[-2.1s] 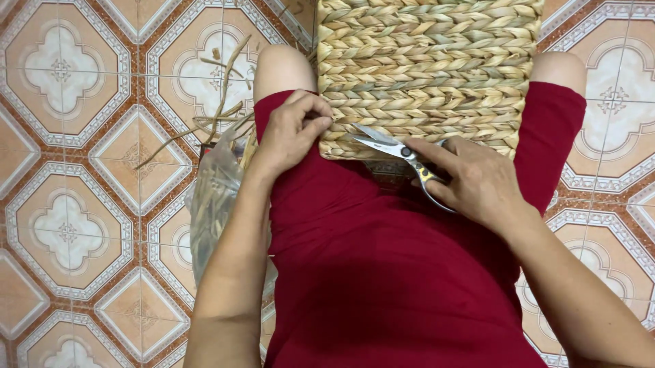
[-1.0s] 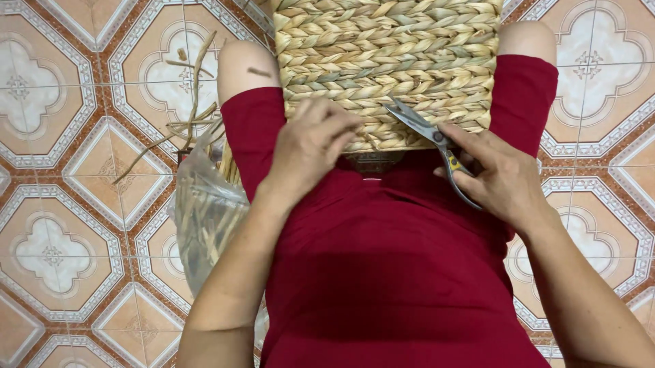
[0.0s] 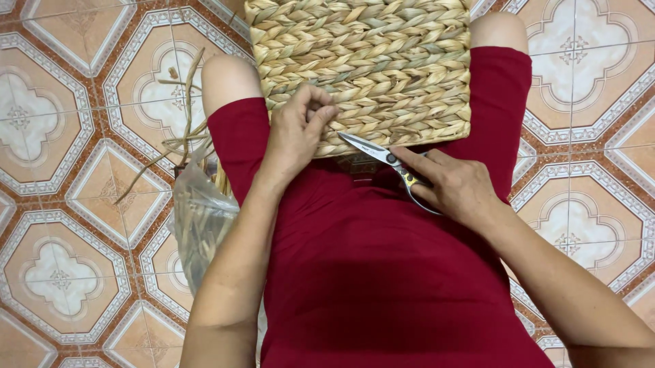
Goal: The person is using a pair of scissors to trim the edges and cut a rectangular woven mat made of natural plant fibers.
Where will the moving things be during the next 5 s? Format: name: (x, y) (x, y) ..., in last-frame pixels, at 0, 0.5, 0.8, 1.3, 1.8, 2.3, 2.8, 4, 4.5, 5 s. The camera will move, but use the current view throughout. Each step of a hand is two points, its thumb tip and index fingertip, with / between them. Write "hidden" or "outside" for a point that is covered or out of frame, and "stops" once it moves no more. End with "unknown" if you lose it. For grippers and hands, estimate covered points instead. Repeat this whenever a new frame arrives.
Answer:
metal scissors with black and yellow handles: (393, 159) (465, 142) (451, 136) (459, 136) (450, 144) (421, 133) (474, 134) (483, 127) (484, 119) (463, 158)
left hand: (335, 112)/(331, 107) (395, 107)/(385, 101) (398, 105)/(389, 100) (367, 92)/(371, 88) (382, 93)/(375, 91) (377, 87)/(371, 86) (385, 76)/(385, 66) (403, 99)/(408, 95) (397, 109)/(404, 101) (396, 130)/(389, 123)
right hand: (411, 187)/(395, 149) (481, 175)/(474, 132) (467, 168)/(457, 127) (461, 168)/(461, 121) (455, 177)/(455, 131) (437, 162)/(426, 120) (468, 166)/(479, 122) (491, 157)/(475, 110) (492, 158)/(485, 115) (474, 184)/(468, 146)

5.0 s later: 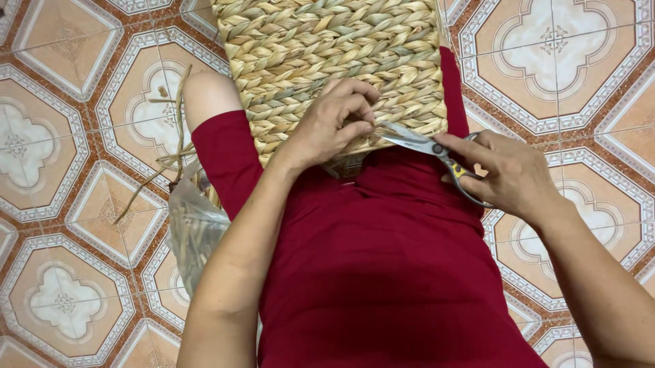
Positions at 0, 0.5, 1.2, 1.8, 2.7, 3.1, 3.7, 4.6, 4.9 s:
metal scissors with black and yellow handles: (439, 150) (421, 152) (439, 157) (425, 162) (446, 127) (474, 94) (497, 71) (472, 85) (461, 21)
rectangular woven fiber mat: (334, 70) (332, 71) (331, 74) (328, 64) (323, 25) (324, 18) (326, 9) outside outside
left hand: (370, 130)/(363, 123) (342, 94)/(343, 93) (368, 142)/(367, 133) (374, 141)/(370, 138) (392, 154)/(398, 104) (393, 132)/(393, 94) (415, 106)/(416, 55) (413, 89)/(407, 51) (409, 95)/(409, 51)
right hand: (453, 175)/(441, 138) (438, 180)/(420, 144) (455, 180)/(439, 144) (445, 187)/(424, 152) (441, 157)/(450, 111) (472, 132)/(479, 90) (506, 102)/(495, 60) (480, 125)/(480, 80) (447, 68)/(471, 13)

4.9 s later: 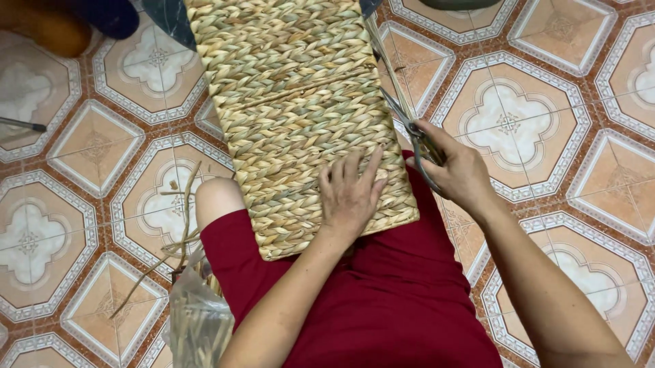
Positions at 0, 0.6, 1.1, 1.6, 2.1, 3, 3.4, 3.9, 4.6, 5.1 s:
metal scissors with black and yellow handles: (412, 129) (400, 104) (407, 105) (394, 102) (391, 102) (374, 116) (343, 138) (338, 153) (343, 151) (361, 152)
rectangular woven fiber mat: (301, 104) (298, 102) (300, 98) (300, 95) (299, 95) (300, 93) (305, 91) (309, 87) (307, 78) (296, 76)
left hand: (384, 183)/(377, 151) (381, 184)/(377, 152) (381, 185)/(377, 152) (381, 186)/(374, 154) (382, 183)/(375, 153) (381, 208)/(369, 173) (279, 147)/(285, 135) (263, 128)/(255, 121) (237, 124)/(251, 115) (236, 126)/(245, 117)
right hand: (408, 163)/(420, 123) (406, 128)/(406, 93) (409, 133)/(412, 101) (400, 126)/(401, 93) (394, 129)/(397, 92) (380, 146)/(381, 106) (358, 168)/(350, 130) (350, 179)/(345, 143) (355, 177)/(349, 142) (368, 175)/(367, 143)

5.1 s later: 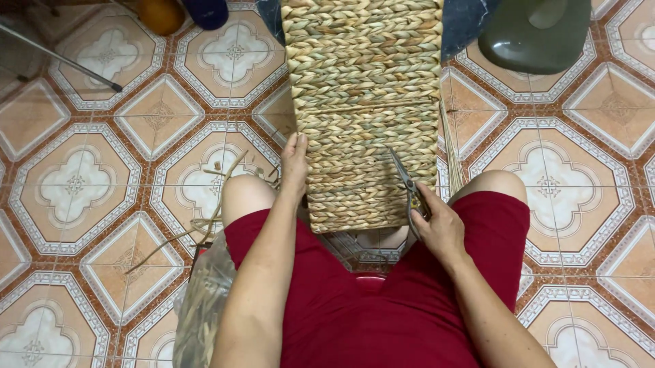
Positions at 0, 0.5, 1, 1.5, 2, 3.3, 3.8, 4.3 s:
metal scissors with black and yellow handles: (410, 188) (405, 185) (407, 184) (417, 146) (414, 162) (403, 109) (394, 101) (427, 133)
rectangular woven fiber mat: (368, 106) (370, 112) (366, 121) (363, 132) (359, 138) (358, 128) (356, 129) (354, 133)
left hand: (303, 134)/(311, 129) (302, 134)/(308, 130) (308, 144)/(307, 139) (290, 112)/(297, 111) (286, 115)/(294, 109) (343, 116)/(348, 93) (351, 114)/(358, 91) (359, 117)/(360, 88)
right hand: (411, 212)/(419, 181) (407, 206)/(414, 180) (409, 206)/(415, 180) (419, 172)/(426, 141) (418, 185)/(421, 156) (415, 131)/(406, 99) (402, 118)/(391, 94) (423, 160)/(434, 126)

